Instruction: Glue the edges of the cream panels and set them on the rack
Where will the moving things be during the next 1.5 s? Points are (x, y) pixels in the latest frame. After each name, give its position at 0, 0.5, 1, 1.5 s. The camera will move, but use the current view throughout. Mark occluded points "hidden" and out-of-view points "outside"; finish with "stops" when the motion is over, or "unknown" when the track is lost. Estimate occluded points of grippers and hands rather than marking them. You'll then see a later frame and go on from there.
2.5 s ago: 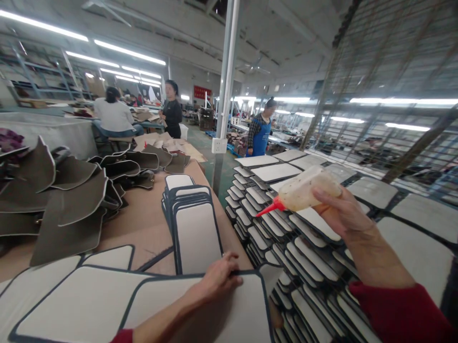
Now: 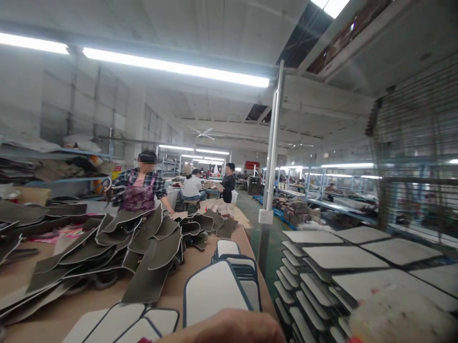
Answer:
cream panel with dark border: hidden (208, 311) outside outside

